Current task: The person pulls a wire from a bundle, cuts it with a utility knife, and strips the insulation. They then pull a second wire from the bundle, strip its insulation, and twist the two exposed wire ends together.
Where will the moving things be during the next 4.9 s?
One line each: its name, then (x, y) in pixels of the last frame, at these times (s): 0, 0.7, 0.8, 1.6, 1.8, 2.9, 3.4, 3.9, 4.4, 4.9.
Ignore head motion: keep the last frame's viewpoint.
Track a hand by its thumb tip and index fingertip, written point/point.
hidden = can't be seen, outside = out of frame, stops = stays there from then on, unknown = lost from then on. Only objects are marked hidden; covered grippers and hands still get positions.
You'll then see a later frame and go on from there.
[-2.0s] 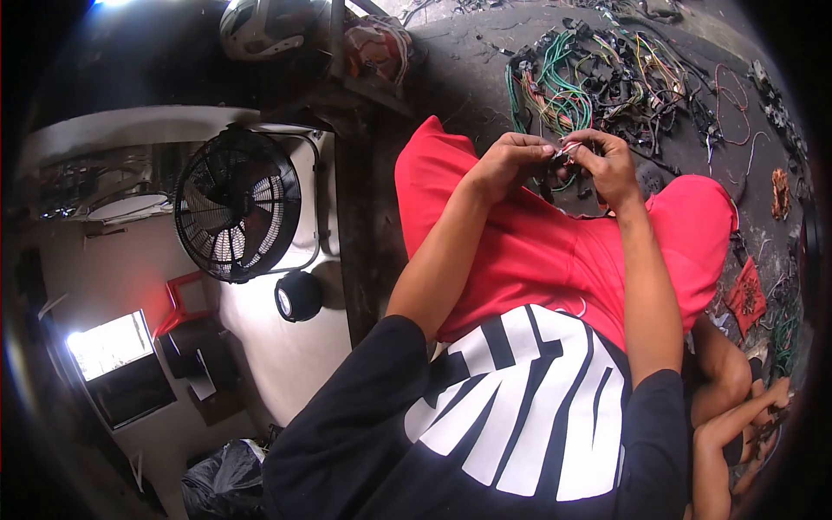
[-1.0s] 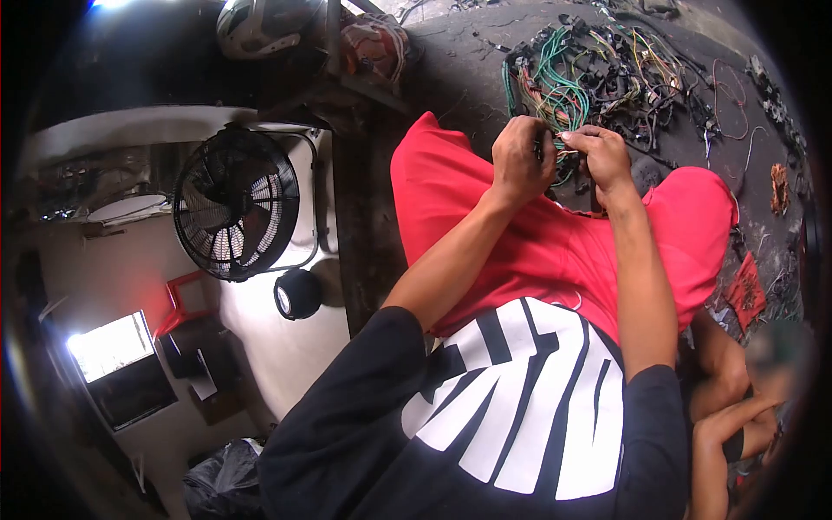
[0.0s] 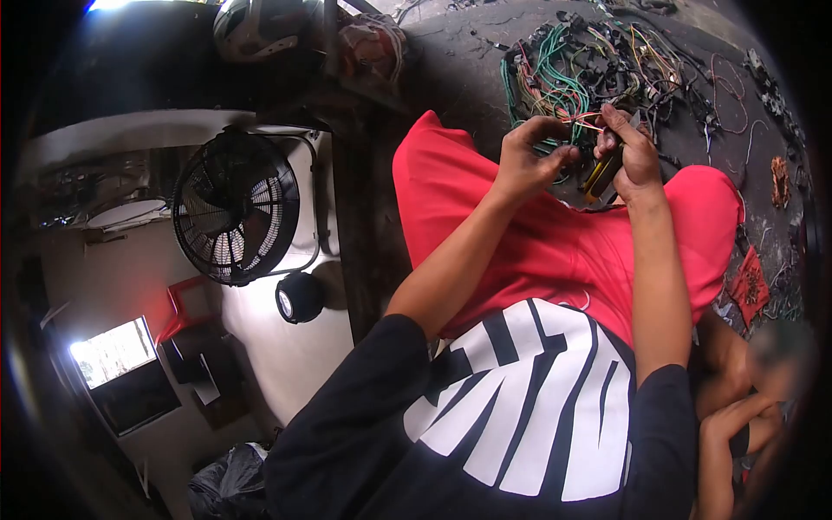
yellow and black utility knife: (602, 173) (619, 173) (616, 176) (624, 168) (629, 170) (631, 183) (642, 189) hidden hidden hidden
red and white wire strands: (582, 121) (579, 118) (578, 125) (591, 115) (598, 118) (599, 113) (611, 124) (599, 117) (579, 104) (590, 114)
left hand: (570, 145)/(565, 133) (554, 119)/(557, 125) (547, 117)/(554, 124) (565, 114)/(566, 113) (570, 117)/(573, 125) (584, 112)/(582, 106) (598, 127)/(594, 132) (572, 130)/(572, 125) (559, 130)/(565, 110) (564, 128)/(570, 127)
right hand: (607, 108)/(603, 119) (606, 113)/(605, 124) (599, 117)/(599, 128) (623, 105)/(619, 120) (628, 104)/(625, 117) (611, 121)/(596, 109) (631, 128)/(610, 122) (627, 111)/(632, 86) (582, 128)/(574, 107) (581, 132)/(574, 124)

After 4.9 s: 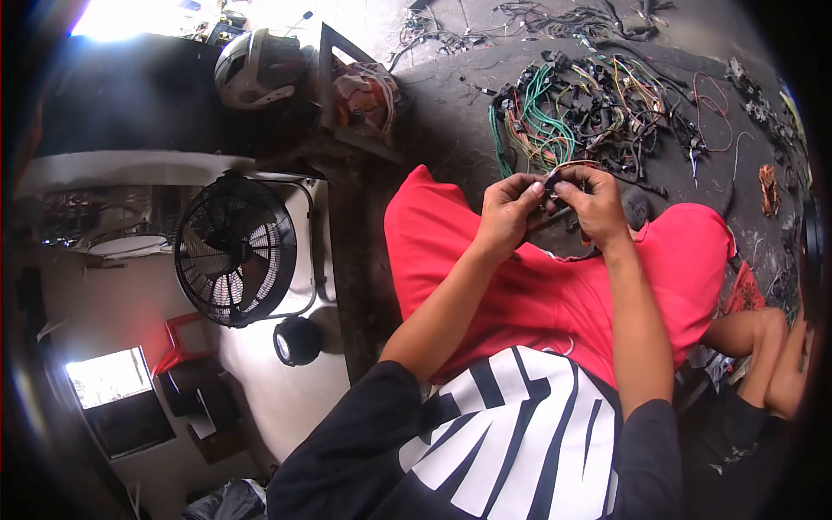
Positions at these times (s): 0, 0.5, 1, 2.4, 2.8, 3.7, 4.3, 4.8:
red and white wire strands: (567, 166) (573, 168) (569, 193) (545, 183) (549, 182) (563, 179) (545, 198) (564, 189)
left hand: (542, 184)/(548, 181) (548, 192)/(550, 188) (564, 214)/(562, 208) (531, 189)/(537, 194) (535, 198)/(534, 196) (538, 203)/(538, 187) (527, 201)/(533, 197) (549, 213)/(553, 208)
right hand: (558, 186)/(551, 178) (573, 177)/(571, 182) (570, 205)/(573, 198) (542, 202)/(541, 193) (547, 194)/(550, 194) (552, 188)/(552, 196) (537, 205)/(536, 208) (570, 168)/(567, 168)

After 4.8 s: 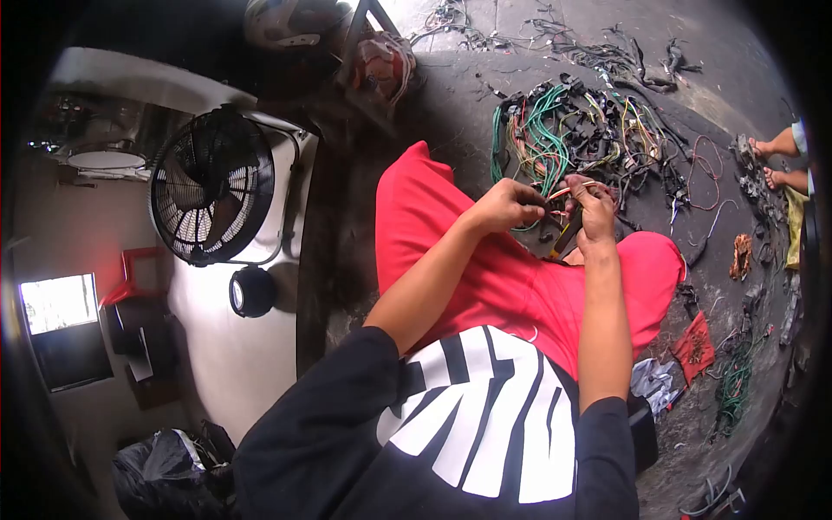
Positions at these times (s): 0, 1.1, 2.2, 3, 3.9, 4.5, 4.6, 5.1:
yellow and black utility knife: (568, 233) (567, 238) hidden (542, 237) hidden hidden hidden hidden
red and white wire strands: (559, 195) (549, 189) (546, 191) (520, 182) (528, 170) (499, 157) (505, 139) (532, 102)
left hand: (541, 212)/(544, 209) (540, 198)/(541, 188) (536, 197)/(534, 206) (503, 184)/(500, 180) (518, 174)/(526, 169) (454, 98)/(466, 105) (458, 78)/(470, 87) (514, 95)/(524, 109)
right hand: (570, 178)/(567, 177) (560, 189)/(552, 190) (543, 200)/(542, 188) (563, 182)/(557, 199) (540, 184)/(546, 185) (535, 206)/(545, 191) (549, 191)/(558, 176) (542, 195)/(546, 183)

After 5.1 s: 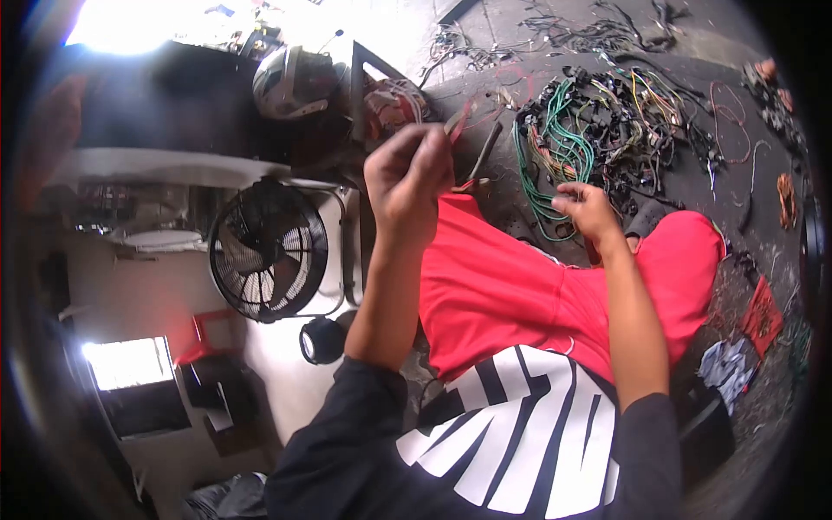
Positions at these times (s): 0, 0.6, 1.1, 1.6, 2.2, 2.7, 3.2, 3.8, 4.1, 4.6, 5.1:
yellow and black utility knife: hidden (634, 197) (643, 200) (613, 216) hidden hidden hidden (603, 213) (605, 210) (734, 165) (757, 341)
red and white wire strands: (463, 133) (558, 190) (543, 161) (542, 171) (535, 189) (504, 138) (493, 161) (581, 178) (532, 204) (491, 167) (548, 217)
left hand: (439, 135)/(460, 141) (488, 224)/(486, 221) (454, 189)/(452, 185) (529, 199)/(501, 140) (514, 97)/(524, 96) (234, 17)/(243, 12) outside (571, 180)/(580, 171) (447, 123)/(469, 124) (192, 135)/(208, 136) (354, 299)/(348, 288)
right hand: (554, 204)/(558, 190) (671, 155)/(668, 145) (681, 150)/(674, 143) (625, 157)/(615, 163) (549, 234)/(538, 236) (563, 191)/(574, 204) (570, 199)/(580, 184) (599, 158)/(590, 158) (620, 153)/(610, 155) (769, 128)/(763, 134) (731, 305)/(737, 305)

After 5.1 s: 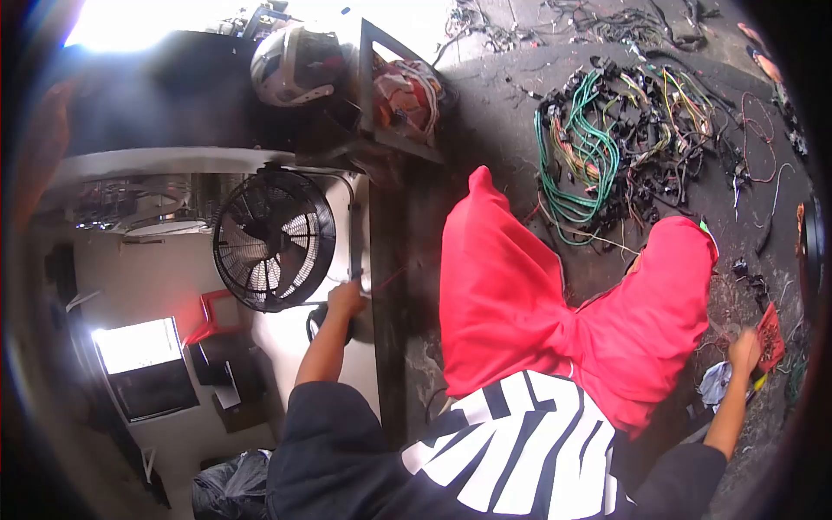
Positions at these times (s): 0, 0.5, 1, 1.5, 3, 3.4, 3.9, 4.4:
yellow and black utility knife: (757, 380) (696, 503) hidden hidden (616, 337) (577, 324) (612, 307) (619, 227)
red and white wire strands: (569, 231) (566, 254) (567, 257) (581, 230) (492, 147) (520, 185) (584, 210) (575, 193)
left hand: (362, 300)/(356, 287) (373, 399)/(365, 403) (410, 429)/(404, 427) (389, 255)/(402, 258) (480, 159)/(491, 143) (513, 188)/(524, 186) (580, 188)/(585, 191) (560, 178)/(565, 176)
right hand: (739, 338)/(745, 339) (696, 456)/(699, 461) (663, 471)/(666, 476) (744, 379)/(746, 381) (627, 264)/(630, 241) (570, 310)/(573, 285) (614, 296)/(617, 254) (624, 200)/(613, 165)

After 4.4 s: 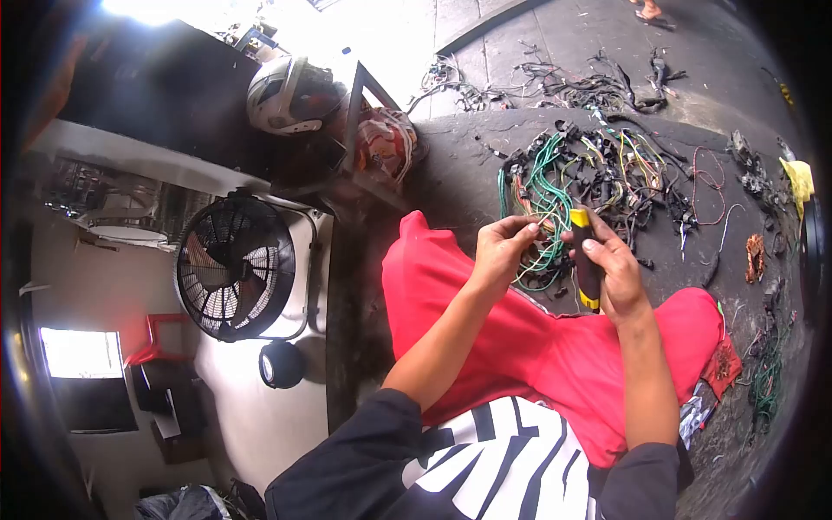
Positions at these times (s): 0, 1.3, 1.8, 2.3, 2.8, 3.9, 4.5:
yellow and black utility knife: (585, 260) (616, 261) (612, 252) (611, 251) (617, 254) (568, 256) (571, 256)
red and white wire strands: (549, 235) (582, 266) (564, 263) (573, 277) (583, 254) (551, 283) (558, 295)
left hand: (537, 223)/(540, 222) (564, 277)/(567, 270) (503, 242)/(485, 221) (450, 197)/(453, 196) (566, 250)/(560, 223) (548, 250)/(555, 244) (549, 248)/(553, 246)
right hand: (589, 239)/(580, 213) (600, 252)/(610, 241) (595, 240)/(604, 229) (598, 245)/(605, 239) (602, 242)/(609, 235) (580, 265)/(578, 250) (585, 259)/(583, 253)

